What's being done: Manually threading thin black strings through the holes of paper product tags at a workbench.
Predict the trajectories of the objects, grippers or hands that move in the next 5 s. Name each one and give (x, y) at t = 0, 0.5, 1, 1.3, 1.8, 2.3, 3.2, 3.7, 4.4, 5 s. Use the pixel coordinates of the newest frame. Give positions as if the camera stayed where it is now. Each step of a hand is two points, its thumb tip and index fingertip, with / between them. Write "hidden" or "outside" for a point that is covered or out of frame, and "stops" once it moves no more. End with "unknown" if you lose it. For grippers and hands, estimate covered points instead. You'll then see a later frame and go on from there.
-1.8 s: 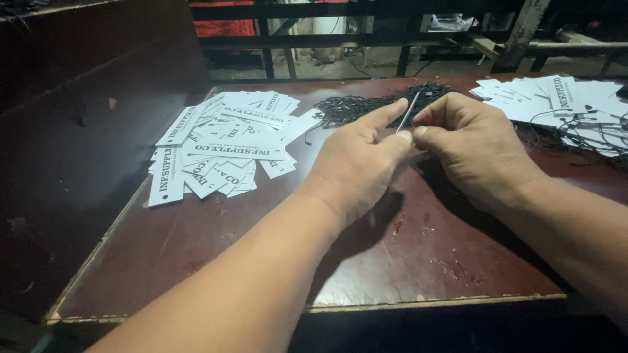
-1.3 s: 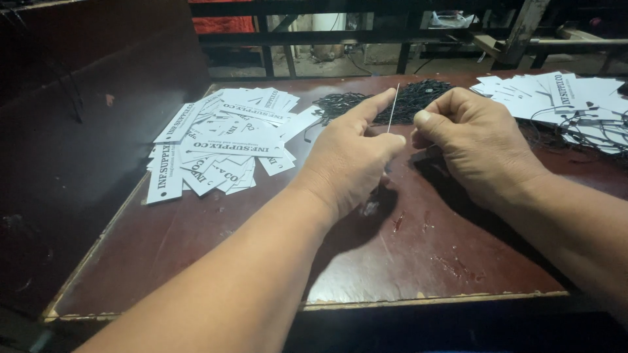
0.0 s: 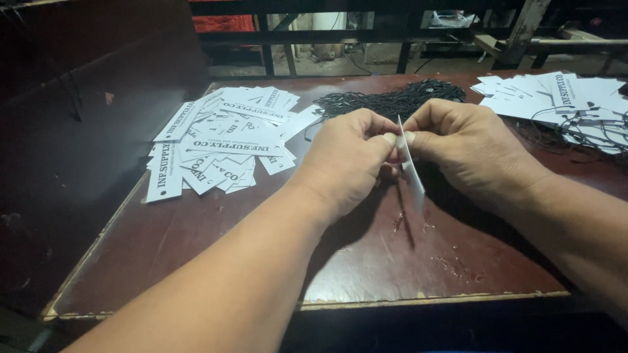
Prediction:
white paper product tag: (411, 165) (436, 169) (434, 164) (424, 150) (438, 105) (434, 92) (445, 85) (434, 96) (456, 84) (492, 76)
thin black string: hidden hidden hidden hidden (385, 158) (386, 160) (391, 128) (379, 134) (396, 137) (410, 134)
left hand: (392, 139)/(406, 139) (390, 145)/(389, 148) (379, 129)/(378, 145) (375, 125)/(373, 143) (373, 126)/(373, 142) (374, 126)/(375, 143) (348, 112)/(364, 123) (319, 97)/(320, 104) (360, 138)/(346, 146) (374, 146)/(361, 159)
right hand: (392, 138)/(397, 142) (391, 149)/(396, 154) (383, 169)/(383, 152) (387, 171)/(390, 153) (395, 140)/(415, 171) (403, 132)/(392, 151) (439, 119)/(441, 138) (432, 130)/(433, 144) (444, 112)/(447, 132) (476, 112)/(479, 106)

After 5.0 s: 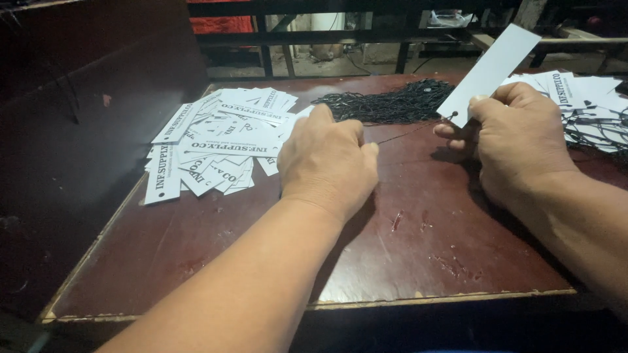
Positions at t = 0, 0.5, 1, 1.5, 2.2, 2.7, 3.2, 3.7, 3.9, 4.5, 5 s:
white paper product tag: (488, 76) (388, 112) (413, 94) (418, 88) (516, 62) (542, 66) (543, 72) (546, 71) (531, 89) stops
thin black string: (407, 133) (392, 172) (397, 171) (397, 170) (444, 134) (475, 135) (497, 146) (512, 144) (507, 145) (503, 138) hidden
left hand: (371, 146)/(358, 159) (395, 130)/(395, 138) (394, 154)/(393, 156) (398, 149)/(386, 161) (397, 154)/(393, 166) (396, 155)/(392, 166) (394, 152)/(390, 166) stops
right hand: (473, 111)/(475, 106) (401, 142)/(403, 147) (399, 141)/(397, 141) (400, 140)/(385, 147) (476, 108)/(490, 110) (531, 95)/(548, 89) (556, 93)/(553, 79) (567, 95)/(552, 85) (552, 111)/(536, 95) (528, 102)/(527, 89) (464, 146)/(460, 132)

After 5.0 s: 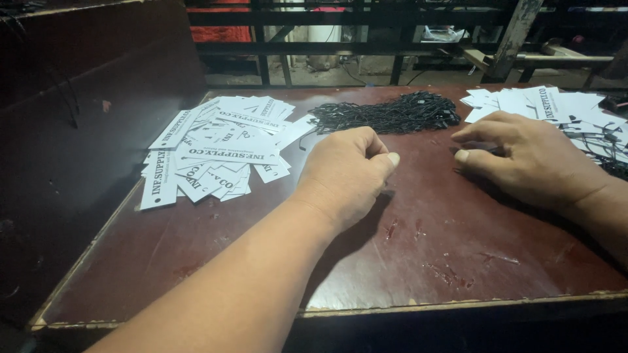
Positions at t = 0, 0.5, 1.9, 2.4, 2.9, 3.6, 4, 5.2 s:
thin black string: hidden hidden (441, 138) (438, 140) (436, 144) (428, 153) (427, 152) (421, 154)
left hand: (390, 157)/(385, 173) (390, 157)/(386, 172) (388, 158)/(387, 172) (390, 158)/(386, 172) (396, 160)/(389, 170) (418, 155)/(412, 160) (411, 148)/(403, 153) (406, 152)/(403, 158)
right hand: (456, 156)/(452, 142) (458, 152)/(455, 143) (456, 143)/(463, 151) (458, 135)/(466, 143) (458, 144)/(453, 137) (441, 155)/(445, 147) (448, 154)/(443, 145) (427, 163)/(438, 161)

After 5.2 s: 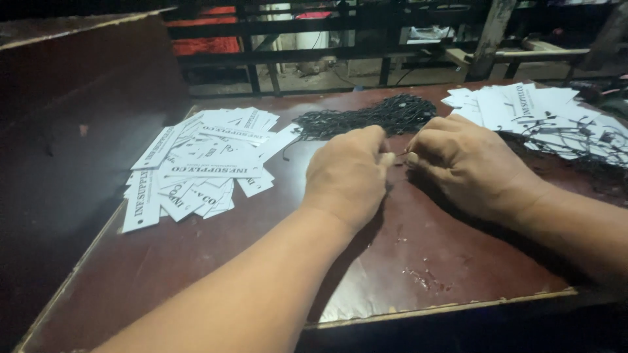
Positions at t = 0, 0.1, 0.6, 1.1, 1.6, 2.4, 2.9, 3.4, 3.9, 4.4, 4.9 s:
white paper product tag: (211, 171) (211, 171) (211, 171) (211, 171) (211, 171) (211, 171) (211, 171) (211, 171) (211, 171) (227, 171) (226, 164)
thin black string: (399, 157) (402, 148) (405, 133) (395, 162) (387, 166) (388, 162) (389, 162) (393, 160) hidden hidden hidden
left hand: (384, 157)/(382, 163) (378, 151)/(375, 156) (357, 142)/(354, 155) (358, 150)/(368, 140) (383, 153)/(387, 123) (384, 155)/(391, 138) (383, 166)/(387, 168) (390, 156)/(381, 175) (338, 175)/(342, 168) (207, 177)/(217, 187) (231, 166)/(216, 160)
right hand: (406, 166)/(417, 163) (416, 147)/(420, 157) (452, 121)/(453, 138) (449, 119)/(451, 123) (393, 168)/(398, 157) (389, 176)/(405, 174) (390, 166)/(407, 171) (394, 170)/(405, 171) (394, 159)/(400, 170) stops

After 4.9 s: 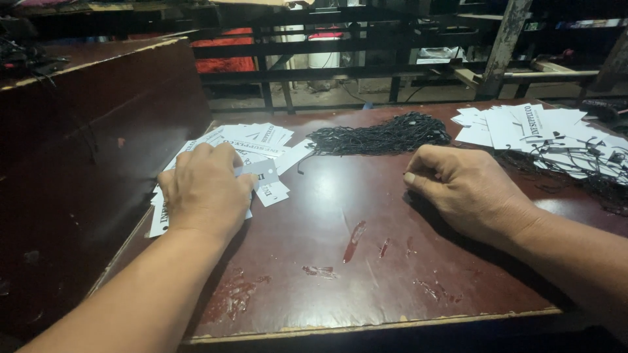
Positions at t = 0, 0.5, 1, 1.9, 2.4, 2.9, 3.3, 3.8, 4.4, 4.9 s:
white paper product tag: (245, 176) (264, 164) (368, 172) (389, 202) (401, 199) (420, 209) (424, 211) (412, 188) (434, 130) (461, 117)
thin black string: hidden hidden (406, 170) hidden hidden hidden hidden hidden (406, 171) (394, 154)
left hand: (251, 178)/(237, 172) (246, 166)/(246, 169) (352, 180)/(366, 171) (402, 175)/(415, 171) (392, 169)/(402, 180) (401, 165)/(404, 175) (388, 162)/(390, 174) (378, 160)/(380, 171) (380, 166)/(390, 176) (349, 151)/(365, 153)
right hand: (406, 178)/(409, 189) (406, 177)/(413, 187) (410, 173)/(414, 179) (410, 172)/(412, 180) (408, 175)/(409, 182) (414, 171)/(417, 177) (404, 192)/(401, 179) (390, 204)/(397, 186) (424, 151)/(407, 170) (445, 134)/(436, 150)

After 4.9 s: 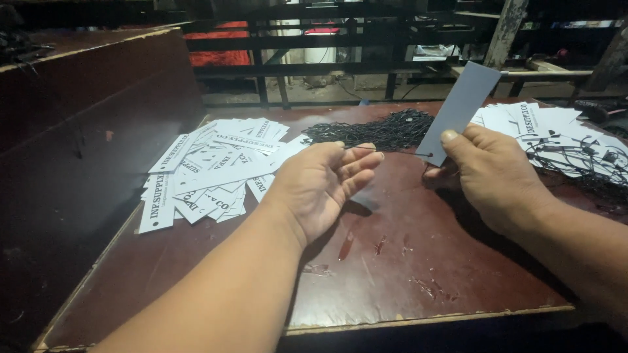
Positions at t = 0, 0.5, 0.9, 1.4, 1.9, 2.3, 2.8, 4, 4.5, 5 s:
white paper product tag: (458, 114) (449, 120) (456, 117) (453, 119) (443, 122) (457, 116) (449, 124) (447, 125) (478, 109) (480, 108)
thin black string: (391, 151) (391, 169) (408, 176) (397, 166) (401, 172) (410, 173) (416, 171) (417, 164) stops
left hand: (345, 148)/(361, 149) (355, 143)/(353, 149) (385, 192)/(374, 204) (367, 176)/(360, 190) (403, 184)/(395, 178) (381, 189)/(376, 200) (378, 186)/(375, 203) (379, 182)/(376, 198) stops
right hand: (442, 131)/(433, 147) (427, 147)/(418, 153) (432, 150)/(423, 147) (429, 156)/(422, 145) (426, 160)/(415, 152) (438, 150)/(434, 145) (462, 148)/(457, 138) (453, 146)/(452, 140) (458, 148)/(472, 122) (457, 150)/(471, 122)

